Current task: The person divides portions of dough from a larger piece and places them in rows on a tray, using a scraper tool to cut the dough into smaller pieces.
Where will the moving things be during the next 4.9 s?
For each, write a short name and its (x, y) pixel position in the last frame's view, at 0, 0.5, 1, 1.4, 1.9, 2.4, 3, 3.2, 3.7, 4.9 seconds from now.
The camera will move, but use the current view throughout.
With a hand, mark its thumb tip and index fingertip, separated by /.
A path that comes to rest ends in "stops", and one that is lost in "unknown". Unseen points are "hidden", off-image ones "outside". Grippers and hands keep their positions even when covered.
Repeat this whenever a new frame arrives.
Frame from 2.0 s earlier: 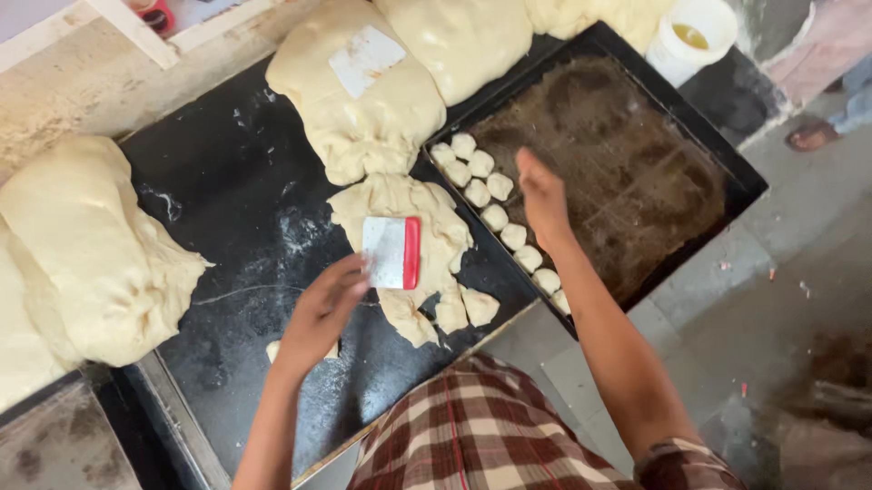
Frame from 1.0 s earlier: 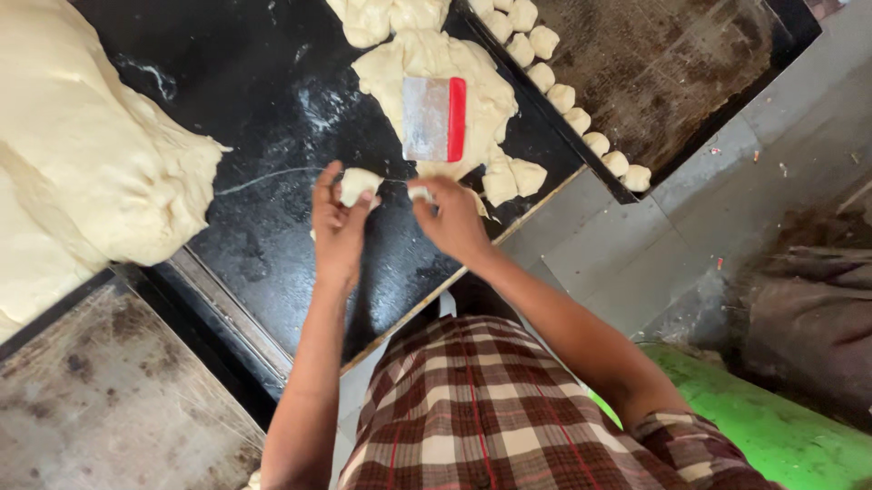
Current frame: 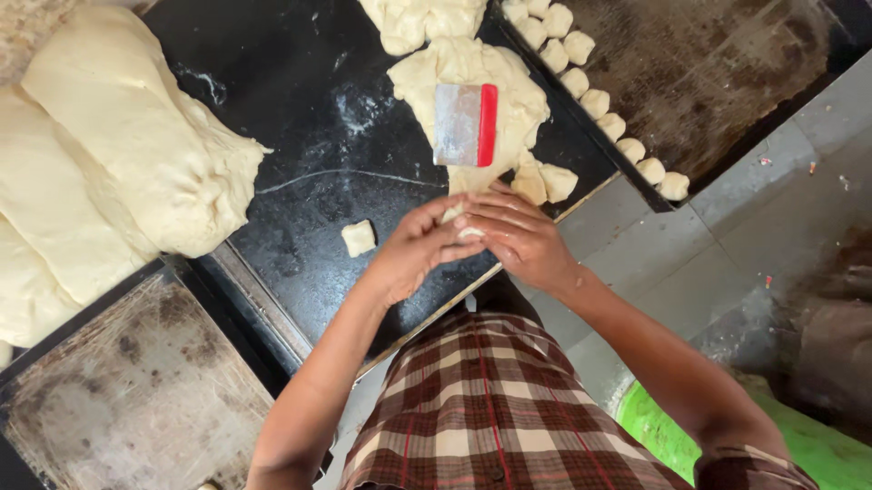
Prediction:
small dough ball: (461, 222) (502, 165) (536, 174) (622, 60) (574, 75) stops
small dough ball: hidden hidden hidden (561, 190) (450, 209) (376, 186) (421, 243) (411, 226) (394, 179) (588, 98)
small dough ball: hidden hidden hidden hidden hidden hidden hidden hidden (516, 183) (523, 201)
left hand: (461, 225)/(475, 202) (487, 179)/(477, 132) (548, 189)/(562, 136) (561, 135)/(499, 60) (463, 218)/(457, 176) (374, 193)/(371, 170) (412, 246)/(418, 218) (400, 231)/(415, 209) (410, 198)/(404, 178) (522, 222)/(533, 204)
right hand: (471, 233)/(463, 208) (525, 198)/(520, 185) (557, 157)/(547, 125) (642, 60)/(644, 30) (481, 202)/(471, 192) (439, 223)/(428, 203) (433, 248)/(417, 228) (419, 257)/(408, 226) (447, 254)/(441, 240) (632, 100)/(630, 91)

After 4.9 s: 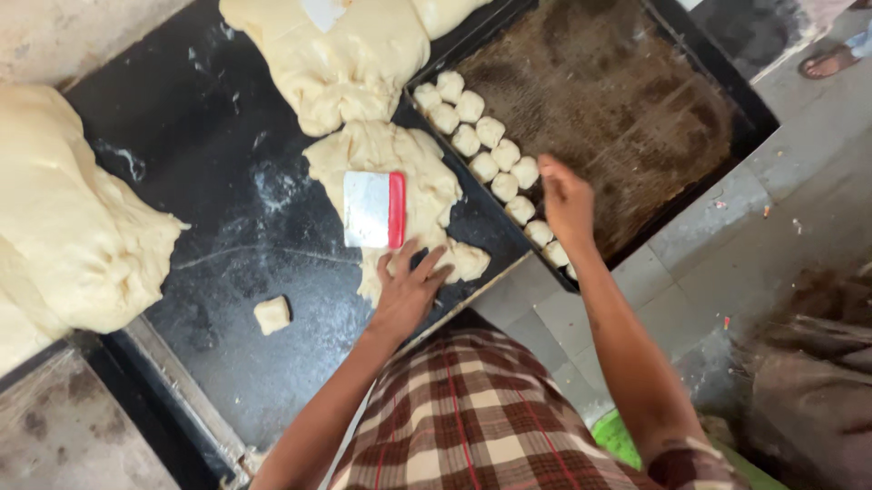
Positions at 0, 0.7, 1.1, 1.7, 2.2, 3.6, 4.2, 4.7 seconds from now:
small dough ball: (439, 264) (295, 255) (188, 251) (115, 281) (231, 281) (581, 241) (712, 159) (669, 153)
left hand: (439, 284)/(449, 267) (295, 265)/(304, 228) (156, 269)/(160, 241) (119, 285)/(103, 256) (245, 284)/(247, 254) (579, 252)/(576, 216) (679, 169)/(677, 132) (652, 158)/(657, 118)
right hand: (542, 168)/(541, 159) (318, 288)/(292, 252) (310, 243)/(295, 225) (285, 258)/(267, 222) (246, 313)/(227, 298) outside (736, 178)/(750, 147) (678, 159)/(688, 141)

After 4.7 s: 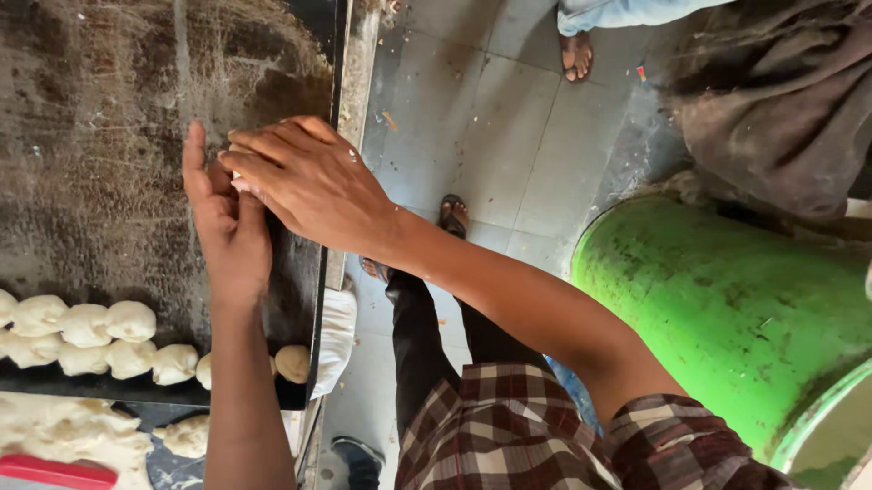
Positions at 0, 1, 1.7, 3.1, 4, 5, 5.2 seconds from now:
small dough ball: (241, 177) (272, 149) (302, 184) (341, 235) (254, 294) hidden hidden
left hand: (250, 179)/(195, 138) (277, 161)/(212, 113) (304, 200)/(244, 144) (339, 237)/(340, 210) (250, 300)/(257, 262) outside outside
right hand: (245, 188)/(230, 156) (400, 287)/(379, 256) (359, 219)/(353, 164) (363, 230)/(347, 227) (313, 329)/(275, 303) (191, 292)/(131, 289) (219, 407)/(199, 410)

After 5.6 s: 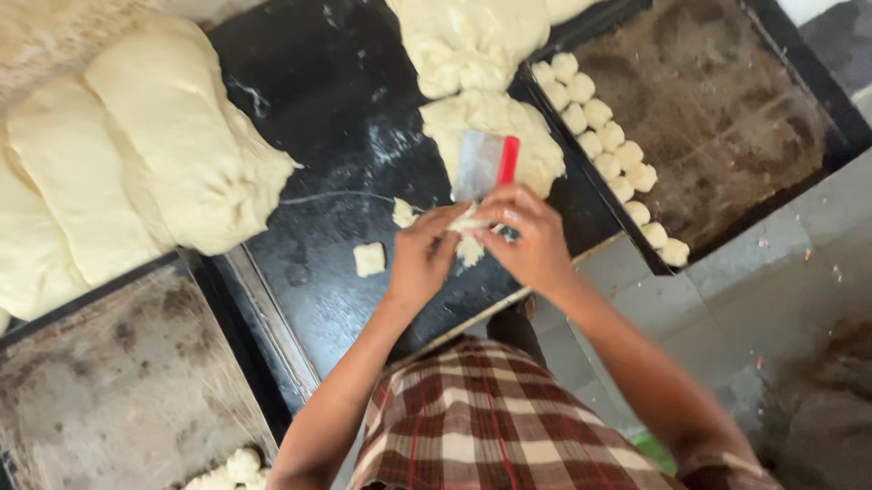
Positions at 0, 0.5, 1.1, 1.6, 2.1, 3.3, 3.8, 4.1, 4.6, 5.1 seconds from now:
small dough ball: (470, 222) (390, 223) (374, 197) (493, 203) (571, 237) (665, 194) stops
small dough ball: (369, 259) (369, 259) (369, 259) (369, 259) (369, 259) (389, 242) (384, 246) (377, 229) (404, 235) (402, 200)
left hand: (460, 235)/(464, 199) (390, 240)/(392, 210) (380, 216)/(373, 201) (493, 209)/(502, 180) (607, 226)/(606, 168) (392, 243)/(393, 231) (362, 259)/(359, 193) (367, 229)/(379, 204) (407, 247)/(418, 219) (415, 211)/(409, 190)
right hand: (473, 233)/(474, 209) (397, 283)/(390, 252) (429, 296)/(425, 270) (519, 246)/(515, 221) (615, 246)/(630, 202) (401, 249)/(396, 232) (392, 245)/(384, 216) (378, 261)/(370, 243) (421, 222)/(417, 199) (464, 244)/(464, 196)

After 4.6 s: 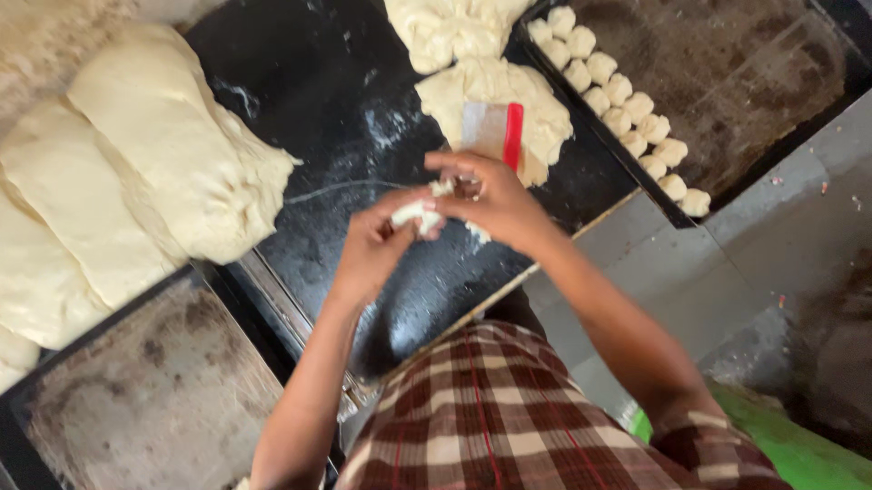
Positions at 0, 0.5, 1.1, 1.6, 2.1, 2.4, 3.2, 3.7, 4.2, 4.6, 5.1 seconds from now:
red-handled dough scraper: (492, 135) (492, 135) (492, 135) (492, 135) (493, 150) (487, 151) (467, 84) (484, 104) (427, 29) (427, 29) hidden
small dough ball: (417, 215) (407, 181) (589, 182) (718, 166) (695, 173) stops
long dough strip: hidden hidden hidden hidden hidden hidden hidden (455, 114) (465, 152) (426, 216) (512, 196)
left hand: (424, 227)/(433, 197) (427, 189)/(419, 168) (619, 181)/(639, 139) (699, 143)/(669, 73) (439, 187)/(428, 169) (411, 207)/(389, 181) (400, 196)/(373, 171) (401, 178)/(373, 154) (448, 90)/(431, 82) (402, 232)/(379, 196) (466, 227)/(466, 204)
right hand: (436, 200)/(431, 176) (482, 219)/(478, 169) (638, 158)/(643, 119) (784, 145)/(776, 127) (530, 151)/(541, 118) (494, 158)/(504, 131) (468, 96)/(465, 79) (501, 139)/(505, 118) unknown

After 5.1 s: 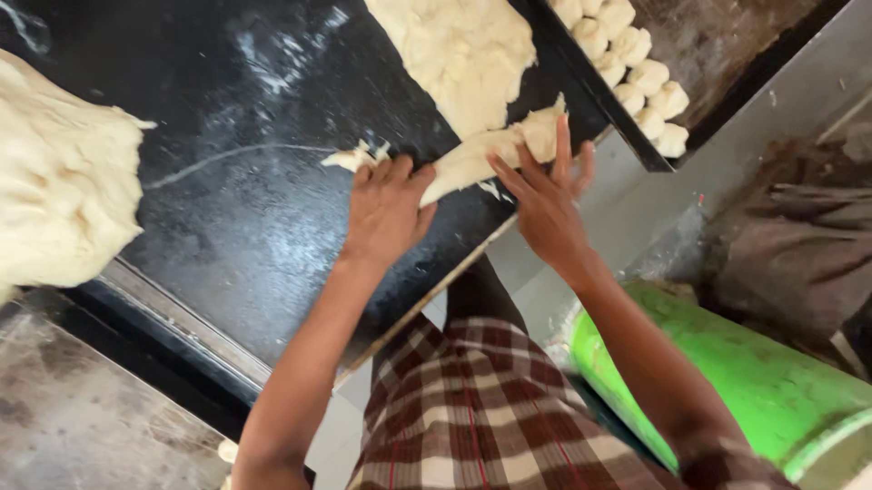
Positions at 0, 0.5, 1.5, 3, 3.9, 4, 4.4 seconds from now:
red-handled dough scraper: hidden hidden hidden (494, 165) (545, 53) (535, 48) (535, 48)
long dough strip: (488, 152) (477, 157) (443, 180) (450, 181) stops
small dough ball: hidden hidden hidden (285, 231) (458, 168) (446, 180) (428, 220)
left hand: (434, 206)/(434, 176) (356, 226)/(366, 189) (333, 250)/(319, 212) (258, 227)/(257, 192) (435, 180)/(299, 71) (432, 193)/(354, 107) (406, 226)/(416, 174)
right hand: (531, 189)/(494, 160) (470, 223)/(422, 185) outside (500, 163)/(526, 124) (490, 151)/(513, 50) (459, 192)/(439, 166) (461, 228)/(447, 230)

